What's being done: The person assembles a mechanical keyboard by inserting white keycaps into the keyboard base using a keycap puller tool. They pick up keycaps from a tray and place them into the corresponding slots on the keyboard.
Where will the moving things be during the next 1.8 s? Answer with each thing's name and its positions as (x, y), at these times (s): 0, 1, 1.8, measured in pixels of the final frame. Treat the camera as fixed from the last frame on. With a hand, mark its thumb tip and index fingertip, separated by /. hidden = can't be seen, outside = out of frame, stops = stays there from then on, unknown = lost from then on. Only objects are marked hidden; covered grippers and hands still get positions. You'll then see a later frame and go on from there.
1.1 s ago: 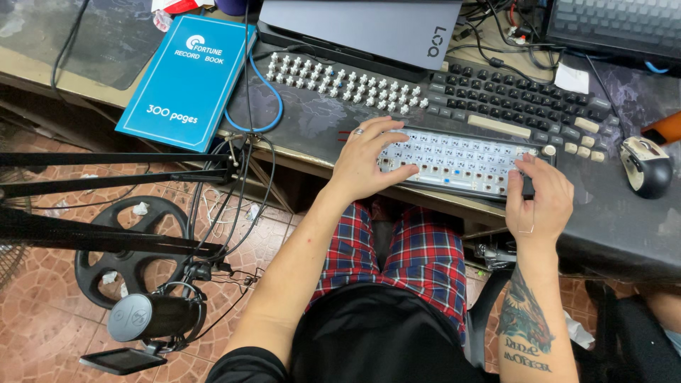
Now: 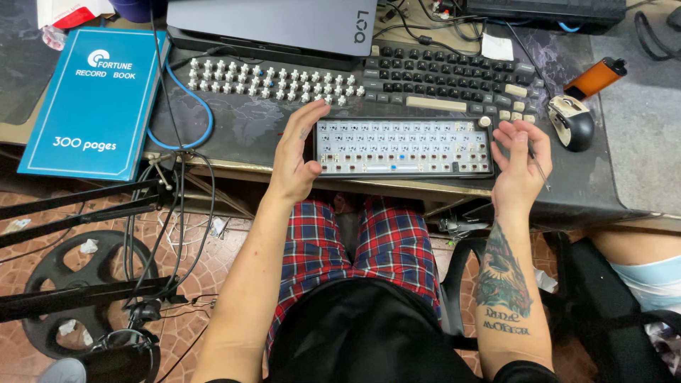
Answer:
black wire keycap puller: (531, 155) (545, 165) (536, 163)
left hand: (316, 166)/(327, 106) (335, 139)/(331, 122) (385, 243)/(388, 216)
right hand: (523, 134)/(519, 125) (542, 145)/(540, 131) (519, 146)/(527, 137)

